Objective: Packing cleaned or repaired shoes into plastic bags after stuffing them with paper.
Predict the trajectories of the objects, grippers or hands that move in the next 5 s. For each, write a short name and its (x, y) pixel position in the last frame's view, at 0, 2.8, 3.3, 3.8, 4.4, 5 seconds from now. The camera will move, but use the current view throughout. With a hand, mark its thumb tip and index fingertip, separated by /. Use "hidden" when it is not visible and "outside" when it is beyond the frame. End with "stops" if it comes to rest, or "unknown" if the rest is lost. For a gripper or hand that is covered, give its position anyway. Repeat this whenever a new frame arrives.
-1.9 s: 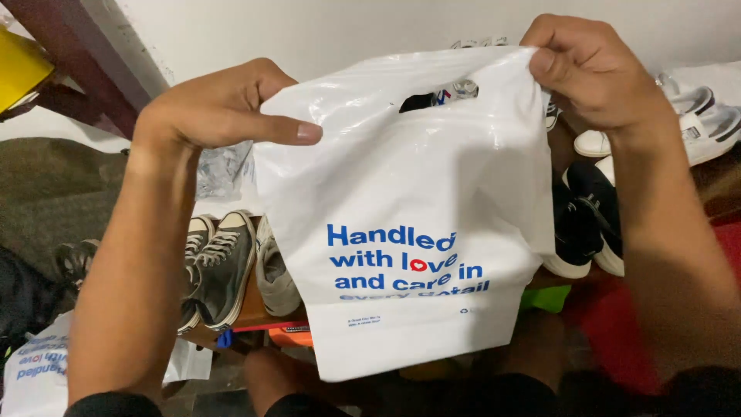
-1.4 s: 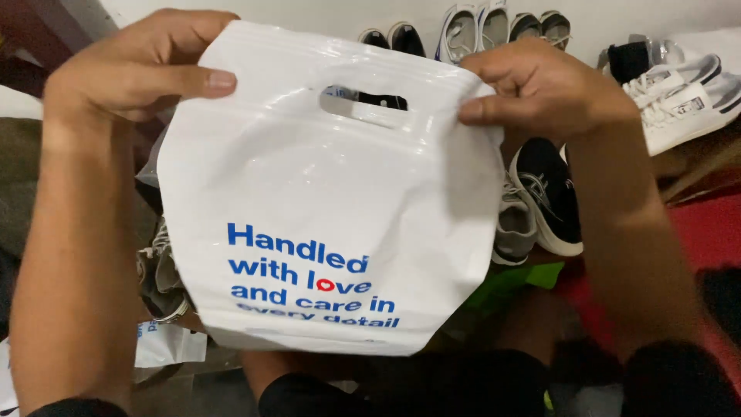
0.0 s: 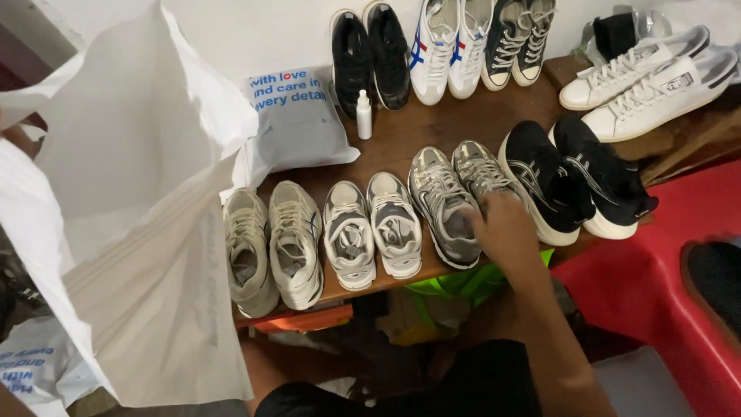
white plastic bag with blue lettering: hidden (88, 202) (251, 187) (265, 191) (251, 192) (259, 194)
pair of white and grey sneakers: (372, 229) (372, 229) (372, 229) (372, 229) (372, 229) (354, 232)
pair of silver sneakers: (465, 199) (447, 147) (437, 143) stops
right hand: (463, 219)/(481, 217) (410, 199)/(406, 179) (299, 208)/(275, 158) (362, 215)/(336, 217) (319, 210)/(312, 194) (338, 244)/(361, 250)

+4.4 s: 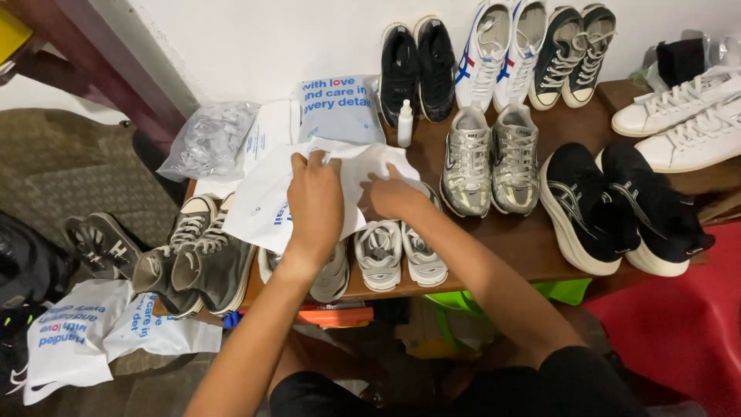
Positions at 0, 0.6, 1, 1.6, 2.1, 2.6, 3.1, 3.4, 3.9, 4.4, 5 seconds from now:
white plastic bag with blue lettering: (307, 191) (316, 194) (315, 195) (332, 204) (336, 204) (336, 198) (333, 202) (332, 204) (339, 211) (335, 209) (341, 196)
pair of white and grey sneakers: (399, 246) (403, 241) (413, 248) (491, 259) (459, 248) (436, 255) (431, 256) (429, 255) (425, 258) (426, 254) (420, 263)
left hand: (333, 181)/(337, 175) (336, 197)/(347, 180) (338, 197)/(350, 180) (386, 223)/(401, 206) (403, 230)/(420, 213) (407, 251)/(405, 216) (380, 281)/(367, 261) (381, 280)/(383, 275) (396, 305)/(360, 283) (397, 296)/(363, 281) (386, 299)/(357, 283)
right hand: (367, 215)/(360, 199) (382, 250)/(403, 259) (409, 258)/(421, 258) (539, 263)/(524, 240) (478, 258)/(479, 247) (440, 263)/(441, 254) (449, 264)/(453, 264) (445, 262)/(452, 263) (442, 239)/(438, 232) (434, 210)/(410, 198) (433, 222)/(430, 213)

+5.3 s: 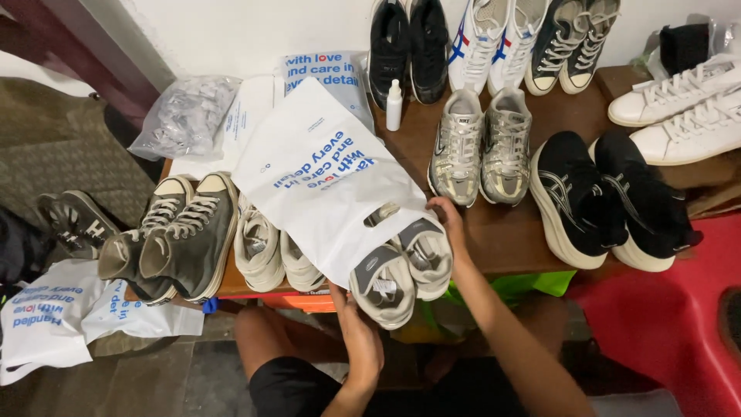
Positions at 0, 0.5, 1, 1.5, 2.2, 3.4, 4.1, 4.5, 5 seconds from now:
white plastic bag with blue lettering: (328, 176) (300, 134) (290, 119) (290, 118) (294, 111) (288, 104) (309, 138) (315, 141) (370, 165)
pair of white and grey sneakers: (397, 261) (332, 204) (305, 203) (304, 200) (313, 162) (315, 142) (345, 213) (334, 221) (376, 256)
left hand: (348, 291)/(328, 267) (262, 228)/(254, 210) (242, 203)/(234, 176) (248, 203)/(251, 195) (252, 172)/(255, 170) (235, 167)/(231, 159) (280, 221)/(277, 209) (271, 220)/(271, 214) (295, 248)/(296, 244)
right hand: (427, 219)/(427, 207) (384, 172)/(391, 158) (361, 189)/(357, 190) (360, 198)/(358, 186) (366, 180)/(362, 165) (381, 160)/(373, 156) (398, 202)/(396, 190) (399, 208)/(396, 200) (459, 231)/(456, 229)

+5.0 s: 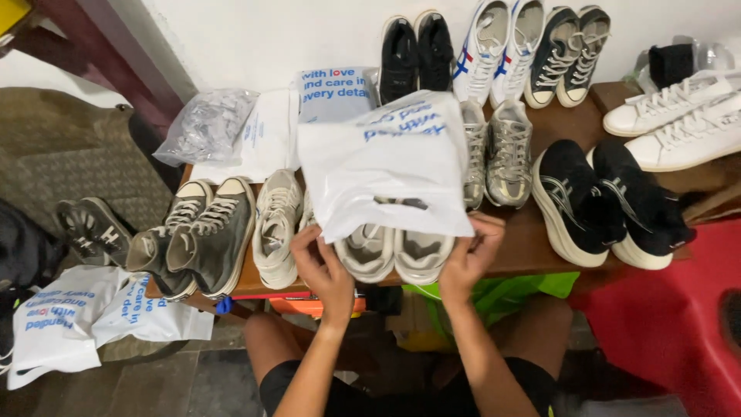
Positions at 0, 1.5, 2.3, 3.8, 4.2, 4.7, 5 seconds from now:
white plastic bag with blue lettering: (388, 162) (386, 175) (383, 164) (403, 181) (381, 183) (371, 176) (381, 187)
pair of white and grey sneakers: (394, 247) (401, 267) (407, 223) (405, 143) (398, 171) (402, 216) (408, 258)
left hand: (318, 239)/(319, 235) (347, 266)/(343, 258) (349, 249)/(346, 245) (330, 161)/(334, 150) (341, 189)/(349, 194) (355, 246)/(348, 240) (352, 285)/(345, 269)
right hand: (470, 224)/(467, 222) (457, 255)/(457, 250) (457, 238)/(462, 238) (475, 144)/(470, 153) (461, 169)/(451, 168) (468, 237)/(449, 204) (465, 267)/(463, 244)

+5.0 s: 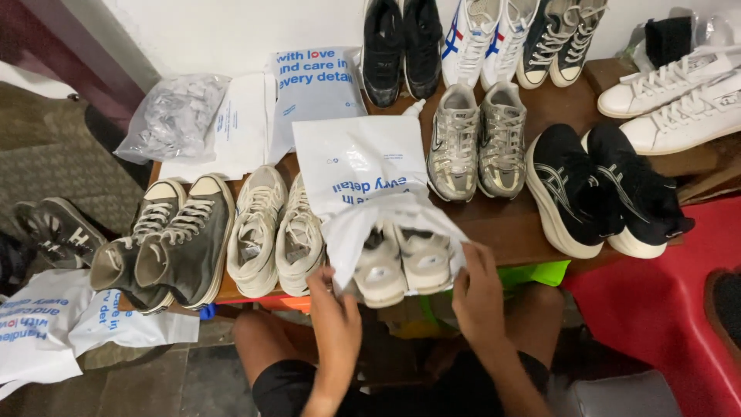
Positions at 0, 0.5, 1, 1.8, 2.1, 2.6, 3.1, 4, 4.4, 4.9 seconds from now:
white plastic bag with blue lettering: (370, 185) (373, 202) (371, 202) (375, 199) (378, 203) (376, 199) (389, 146) (374, 65) (396, 215) (398, 267)
pair of white and grey sneakers: (402, 261) (406, 297) (413, 287) (403, 278) (405, 274) (410, 267) (390, 114) hidden hidden hidden
left hand: (343, 291)/(335, 275) (360, 305)/(359, 301) (367, 310)/(363, 313) (346, 305)/(338, 274) (326, 313)/(339, 284) (332, 274)/(347, 264) (296, 106)/(296, 123) (241, 2)/(243, 33) (315, 273)/(326, 266) (315, 290)/(324, 308)
right hand: (462, 267)/(459, 244) (440, 294)/(445, 274) (412, 282)/(444, 261) (463, 278)/(470, 284) (479, 291)/(476, 261) (477, 252)/(457, 242) (483, 92)/(483, 103) (518, 12)/(526, 29) (536, 251)/(519, 244) (483, 290)/(470, 265)

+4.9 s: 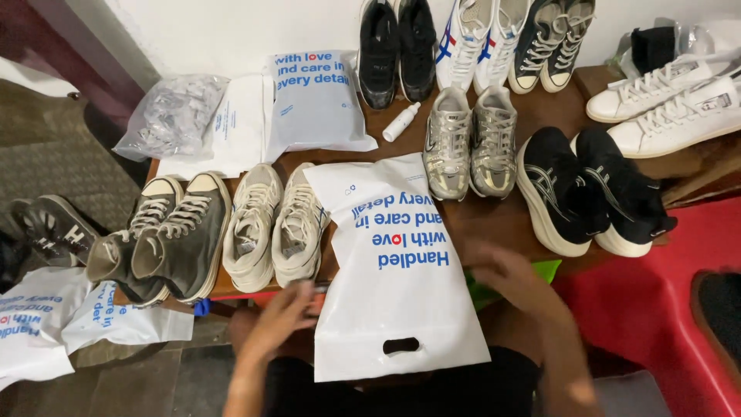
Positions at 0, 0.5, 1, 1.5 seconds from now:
white plastic bag with blue lettering: (391, 261) (387, 235) stops
small white spray bottle: (401, 122) (401, 122) (396, 110) (382, 96)
left hand: (309, 282)/(318, 300) (374, 254)/(346, 241) (361, 277)/(347, 258) (341, 312)/(348, 310)
right hand: (474, 282)/(462, 259) (401, 240)/(425, 208) (400, 119)/(412, 112) (384, 117)/(395, 107)

